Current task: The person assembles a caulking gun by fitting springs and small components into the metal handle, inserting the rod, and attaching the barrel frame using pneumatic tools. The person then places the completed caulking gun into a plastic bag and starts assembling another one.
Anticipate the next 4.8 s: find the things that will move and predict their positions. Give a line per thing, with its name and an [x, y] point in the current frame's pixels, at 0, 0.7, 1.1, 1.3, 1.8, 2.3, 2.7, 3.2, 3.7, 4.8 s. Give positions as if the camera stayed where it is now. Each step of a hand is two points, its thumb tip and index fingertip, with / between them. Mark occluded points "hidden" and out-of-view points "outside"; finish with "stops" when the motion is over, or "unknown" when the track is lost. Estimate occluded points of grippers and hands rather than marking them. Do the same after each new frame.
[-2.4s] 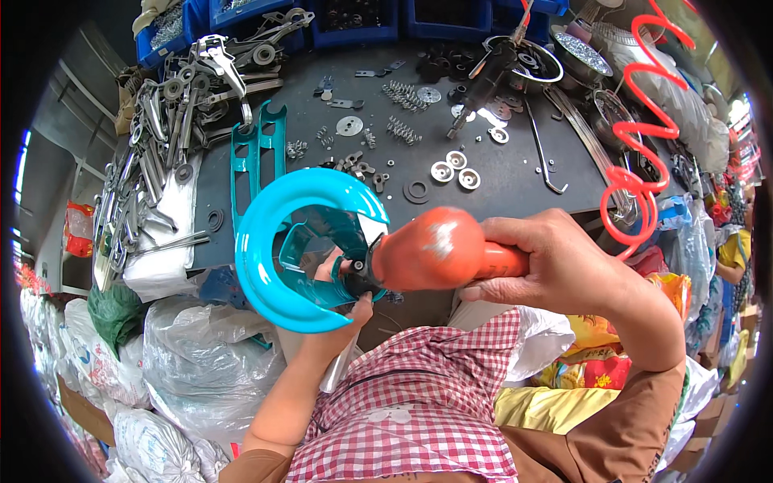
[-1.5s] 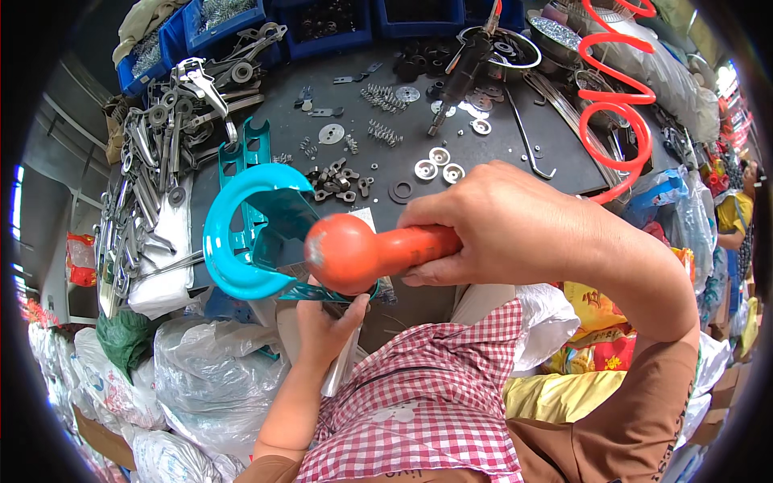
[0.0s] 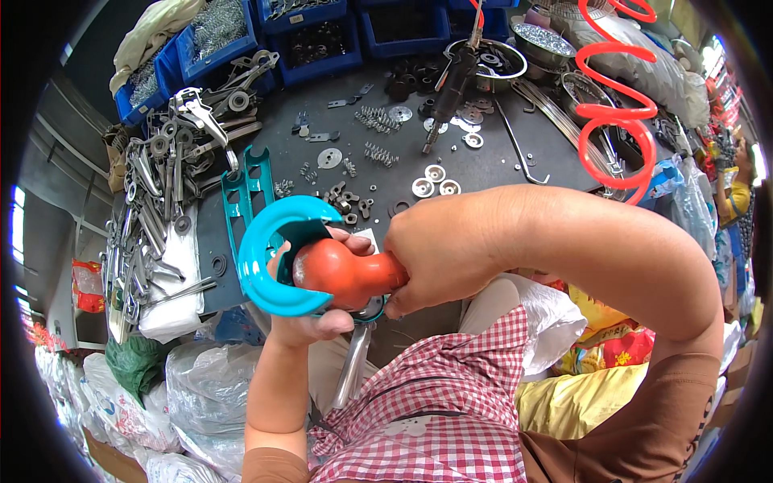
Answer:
teal caulking gun: [302, 272] [301, 270] [303, 267] [302, 269] [298, 269] [301, 264] [316, 279] [320, 260] [325, 285] [211, 405]
orange pneumatic wrench: [348, 273] [346, 276] [350, 276] [349, 277] [347, 277] [349, 272] [429, 241] [518, 157] [530, 165] [530, 165]
left hand: [341, 337]/[326, 222] [342, 330]/[325, 223] [347, 328]/[316, 220] [349, 332]/[293, 222] [352, 331]/[308, 226] [354, 320]/[312, 218] [372, 307]/[336, 245] [359, 296]/[357, 249] [370, 316]/[360, 273] [137, 442]/[107, 374]
right hand: [397, 312]/[429, 286] [396, 314]/[427, 287] [402, 316]/[429, 287] [403, 316]/[426, 283] [399, 309]/[415, 278] [404, 304]/[415, 272] [501, 260]/[476, 233] [528, 176]/[533, 149] [391, 398]/[369, 378] [447, 353]/[438, 337]

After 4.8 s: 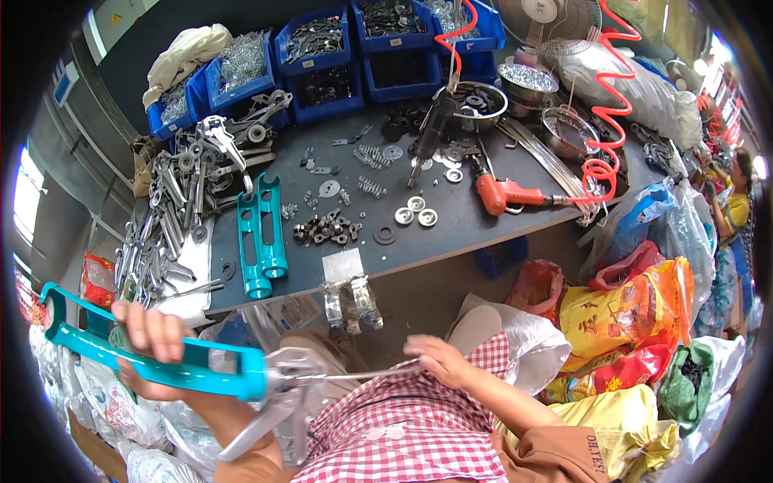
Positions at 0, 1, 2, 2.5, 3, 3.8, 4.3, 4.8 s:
teal caulking gun: [199, 365] [188, 349] [282, 323] [289, 314] [297, 299] [301, 282] [310, 293] [315, 279]
black pneumatic screwdriver: [432, 128] [432, 128] [432, 128] [432, 128] [432, 128] [432, 128] [432, 128] [415, 130]
round metal plunger cup: hidden hidden hidden hidden [422, 219] [327, 258] [303, 286] [311, 270]
left hand: [130, 368]/[123, 315] [134, 338]/[130, 309] [230, 309]/[248, 281] [247, 302]/[262, 272] [320, 307]/[311, 276] [335, 297]/[323, 261] [336, 300]/[329, 280] [337, 295]/[330, 267]
right hand: [418, 364]/[410, 349] [445, 364]/[440, 365] [409, 349]/[397, 361] [401, 339]/[386, 341] [426, 232]/[435, 210] [365, 254]/[344, 238] [368, 209]/[358, 196] [407, 112]/[407, 115]

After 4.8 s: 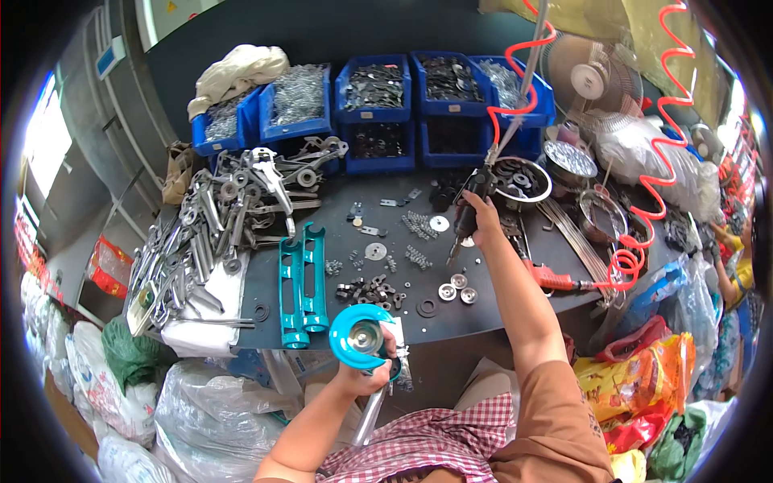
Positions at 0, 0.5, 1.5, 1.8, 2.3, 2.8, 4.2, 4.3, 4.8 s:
teal caulking gun: [367, 345] [371, 341] [367, 350] [375, 355] [362, 346] [352, 366] [354, 361] [361, 353] [272, 413]
black pneumatic screwdriver: [471, 208] [461, 135] [290, 218] [236, 175] [506, 165] [517, 217] [449, 225] [466, 218] [482, 198]
round metal plunger cup: [365, 337] [366, 310] [350, 317] [345, 320] [336, 326] [316, 368] [335, 356] [341, 342] [128, 376]
left hand: [387, 362]/[384, 336] [391, 351]/[363, 334] [384, 351]/[358, 337] [389, 360]/[381, 319] [391, 376]/[379, 331] [388, 381]/[376, 344] [390, 373]/[380, 344] [394, 370]/[383, 341] [223, 422]/[246, 383]
right hand: [466, 189]/[464, 190] [468, 26]/[393, 14] [208, 195]/[242, 34] [196, 204]/[231, 48] [480, 128]/[494, 104] [508, 199]/[535, 178] [434, 219]/[455, 189] [455, 211]/[479, 190] [395, 413]/[374, 383]

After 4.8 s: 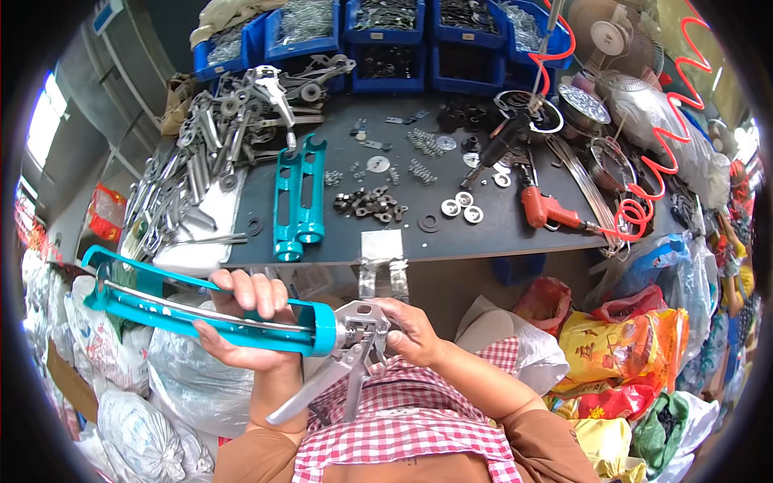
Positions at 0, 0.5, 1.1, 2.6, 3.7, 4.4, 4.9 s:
teal caulking gun: [254, 324] [187, 388] [420, 264] [393, 264] [340, 296] [334, 344] [334, 326]
round metal plunger cup: [101, 283] [82, 407] hidden hidden hidden hidden hidden
clear plastic bag: hidden hidden [198, 246] [206, 253] [243, 301] [203, 332] [287, 243]
left hand: [196, 330]/[226, 283] [155, 424]/[152, 373] [161, 254]/[147, 246] [181, 260]/[177, 264] [216, 286]/[233, 302] [286, 318]/[267, 329] [374, 386]/[365, 376]
right hand: [390, 333]/[369, 298] [325, 306]/[289, 326] [449, 228]/[410, 221] [417, 225]/[385, 229] [336, 294]/[325, 283] [316, 345]/[318, 314] [331, 309]/[316, 309]

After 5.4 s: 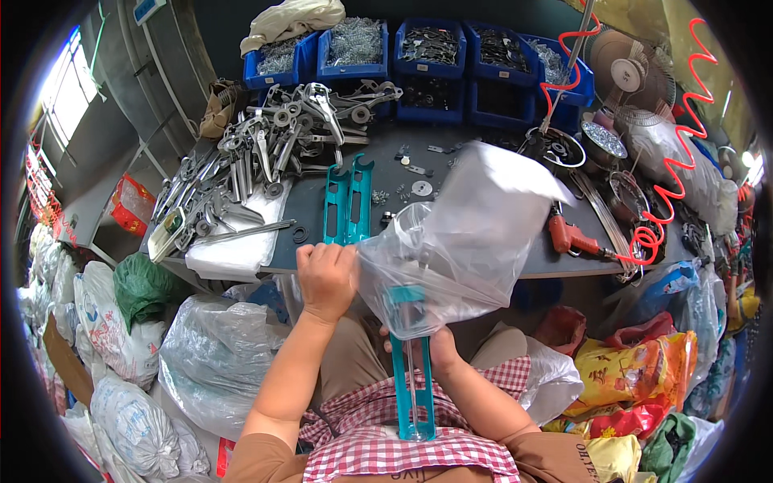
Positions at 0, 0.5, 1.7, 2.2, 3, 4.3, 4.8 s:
clear plastic bag: [459, 248] [452, 296] hidden hidden hidden hidden hidden
metal caulking gun handle: hidden hidden hidden [255, 155] [255, 258] [358, 238] [343, 268]
small dark metal drive piece: hidden hidden hidden hidden [423, 214] [378, 261] hidden
left hand: [356, 268]/[355, 256] [357, 365]/[362, 332] [170, 326]/[170, 315] [268, 157]/[253, 155] [260, 275]/[255, 259] [368, 267]/[361, 248] [337, 291]/[339, 282]
right hand: [425, 305]/[393, 303] [430, 343]/[396, 337] [414, 295]/[412, 283] [405, 299]/[405, 289] [422, 230]/[419, 221] [376, 281]/[379, 266] [433, 181]/[437, 173]

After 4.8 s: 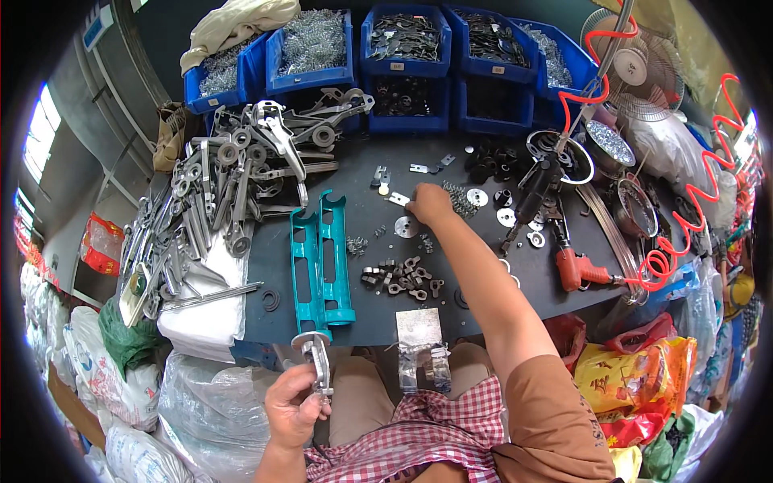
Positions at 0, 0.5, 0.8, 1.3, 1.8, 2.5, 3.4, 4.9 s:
metal caulking gun handle: [318, 365] [333, 360] [349, 370] [341, 366] [355, 408] [357, 383] [394, 421] [410, 374]
small notched metal plate: [400, 199] [423, 323] [371, 409] [351, 384] hidden hidden hidden hidden
hooked steel rod: hidden hidden hidden hidden hidden hidden [627, 261] [463, 403]
left hand: [317, 397]/[317, 378] [326, 378]/[337, 356] [343, 382]/[353, 359] [336, 384]/[340, 359] [349, 419]/[355, 387] [348, 414]/[352, 370] [393, 456]/[387, 413] [420, 408]/[392, 360]
right hand: [412, 206]/[416, 194] [429, 330]/[417, 310] [405, 432]/[387, 435] [372, 408]/[357, 400] [421, 331]/[418, 317] [386, 374]/[390, 362] [625, 304]/[628, 302] [487, 424]/[484, 409]

